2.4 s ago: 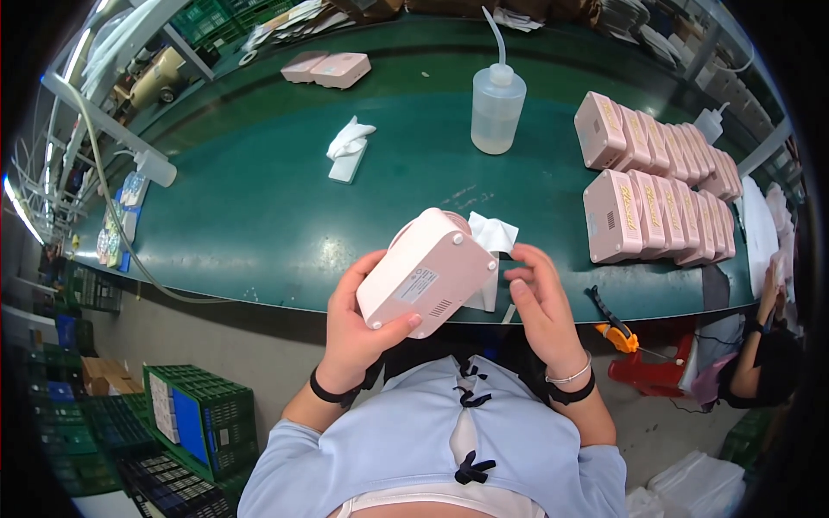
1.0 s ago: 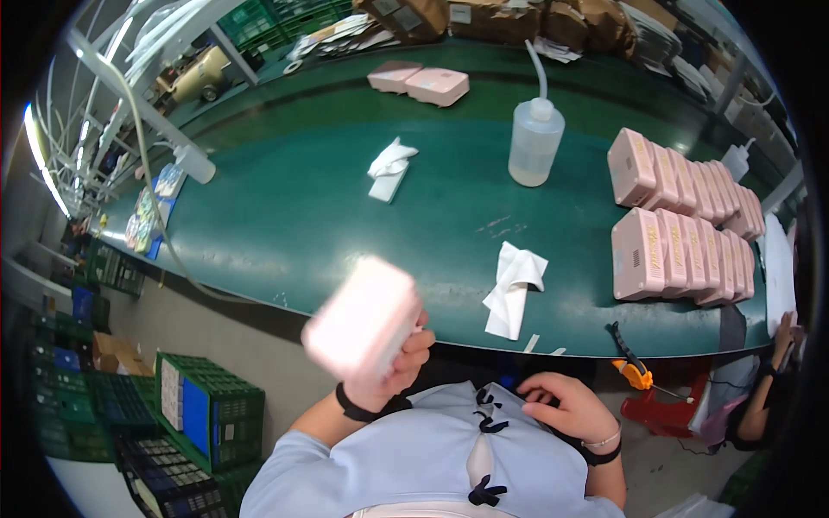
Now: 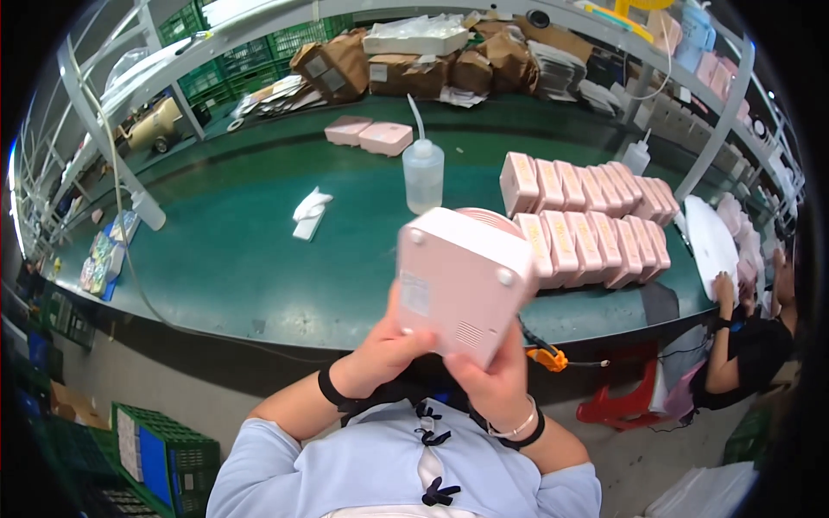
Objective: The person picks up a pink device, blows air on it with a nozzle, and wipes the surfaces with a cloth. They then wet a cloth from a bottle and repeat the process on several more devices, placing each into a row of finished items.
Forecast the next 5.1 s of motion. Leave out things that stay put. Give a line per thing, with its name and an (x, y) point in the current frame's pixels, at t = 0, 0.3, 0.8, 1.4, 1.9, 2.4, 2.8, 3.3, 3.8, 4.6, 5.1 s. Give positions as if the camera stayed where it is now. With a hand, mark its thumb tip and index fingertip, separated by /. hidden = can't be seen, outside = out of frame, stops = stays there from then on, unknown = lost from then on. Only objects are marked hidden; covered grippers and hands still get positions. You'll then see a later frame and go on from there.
pink device: (464, 282) (696, 313) (697, 286) (677, 257) (672, 250) stops
pink device: (386, 137) (386, 137) (386, 137) (432, 89) (404, 46) (285, 262) (275, 300) (270, 306) (230, 384) (216, 402) (290, 353)
pink device: (347, 129) (347, 129) (376, 118) (390, 112) (337, 111) (220, 268) (221, 289) (238, 290) stops
orange air blow gun: (549, 357) (549, 357) (549, 357) (549, 357) (549, 357) (553, 359) (562, 363) (377, 366) (344, 401) (340, 412) (571, 362)
left hand: (427, 335)/(436, 285) (385, 163)/(385, 156) (384, 160)/(399, 118) (421, 161)/(439, 126) (385, 150)/(392, 106) (279, 308)/(276, 243) (280, 323)/(277, 269) (277, 326)/(271, 277) (223, 412)/(238, 374) (230, 425)/(206, 405) (274, 395)/(293, 340)
right hand: (453, 363)/(480, 298) (668, 372)/(695, 342) (697, 312)/(702, 306) (680, 282)/(685, 274) (679, 329)/(696, 314) (536, 374)/(548, 356) (553, 359)/(550, 346) (421, 386)/(431, 368) (397, 413)/(402, 394) (391, 416)/(387, 398) (568, 351)/(563, 349)

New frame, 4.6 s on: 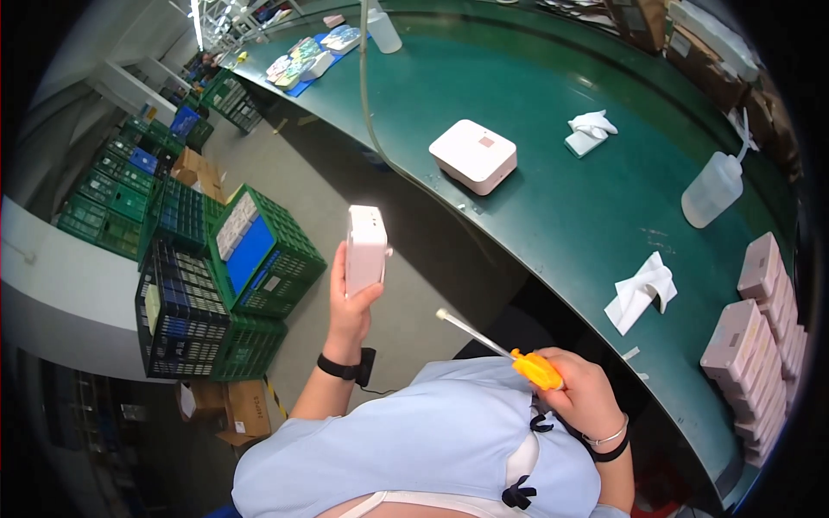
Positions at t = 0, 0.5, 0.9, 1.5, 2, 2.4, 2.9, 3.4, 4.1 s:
pink device: (367, 249) (509, 261) (569, 279) (586, 327) (534, 325) (510, 335) (518, 330) (532, 337) (513, 298)
orange air blow gun: (536, 370) (683, 459) (679, 447) stops
white cloth: (641, 291) (641, 291) (641, 291) (641, 291) (634, 291) (542, 323) (562, 336) (578, 329) (635, 250)
left hand: (373, 285)/(354, 246) (475, 302)/(512, 246) (545, 333)/(556, 245) (542, 369)/(585, 286) (499, 355)/(543, 306) (497, 365)/(533, 318) (511, 360)/(544, 311) (516, 359)/(550, 314) (485, 323)/(519, 288)
right hand: (540, 384)/(550, 365) (678, 441)/(675, 435) (668, 424)/(665, 419) (638, 366)/(660, 335) (634, 292)/(641, 280) (557, 311)/(562, 305) (577, 315)/(563, 295) (594, 311)/(579, 294) (577, 149)/(564, 138)

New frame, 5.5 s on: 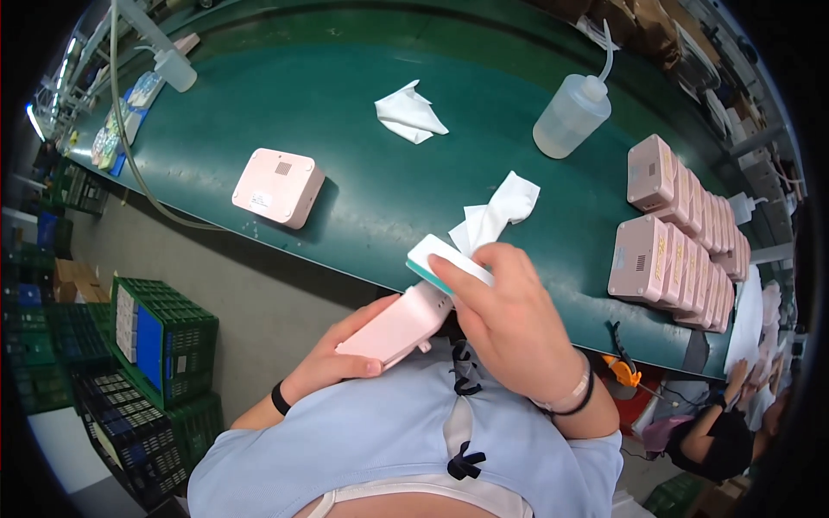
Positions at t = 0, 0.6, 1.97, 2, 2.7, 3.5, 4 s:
pink device: (395, 328) hidden (394, 358) (389, 360) (296, 380) (283, 339) (246, 331)
orange air blow gun: (623, 372) (623, 372) (615, 370) (616, 372) (453, 374) (397, 329) (422, 360)
white and green buffing block: (447, 265) (449, 265) (572, 248) stops
right hand: (468, 336)/(431, 293) (462, 313)/(439, 271) (602, 362)/(599, 355) (603, 360)/(599, 352) (459, 386)/(470, 369) (406, 344)/(427, 331) (436, 365)/(436, 349)

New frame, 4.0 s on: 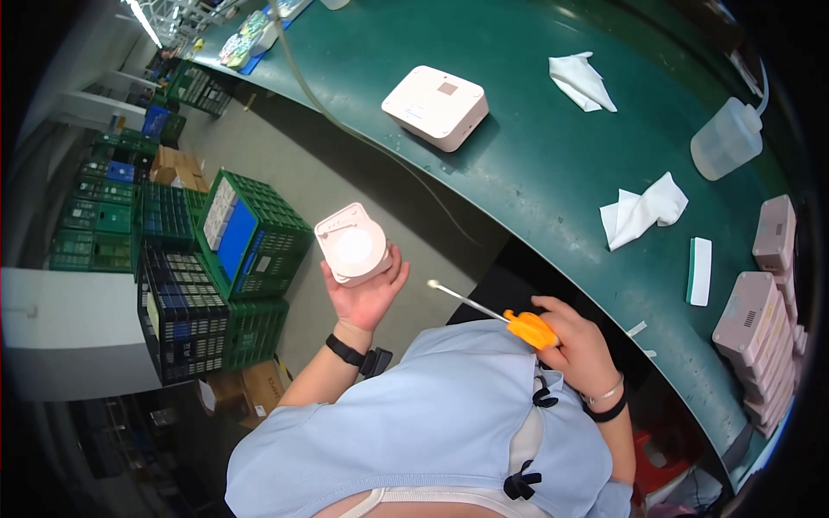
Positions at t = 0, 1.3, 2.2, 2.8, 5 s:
pink device: (352, 243) (649, 406) hidden hidden hidden
orange air blow gun: (530, 330) (684, 428) stops
left hand: (324, 263)/(371, 234) (593, 382)/(668, 393) (564, 188)/(565, 146) (575, 198)/(573, 176) (454, 54)/(413, 30)
right hand: (537, 342)/(543, 326) (657, 402)/(678, 358) unknown

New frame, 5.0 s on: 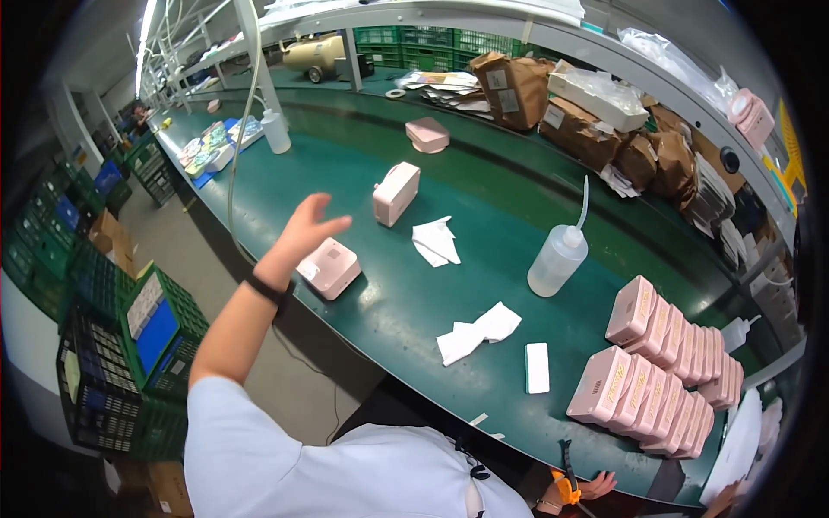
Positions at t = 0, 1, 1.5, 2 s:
pink device: (329, 268) (351, 196) (366, 180) (366, 180)
pink device: (427, 133) (427, 133) (427, 133) (462, 151)
left hand: (345, 224)/(323, 199) (330, 222)/(347, 156) (396, 182)/(435, 145) (477, 146)/(467, 152)

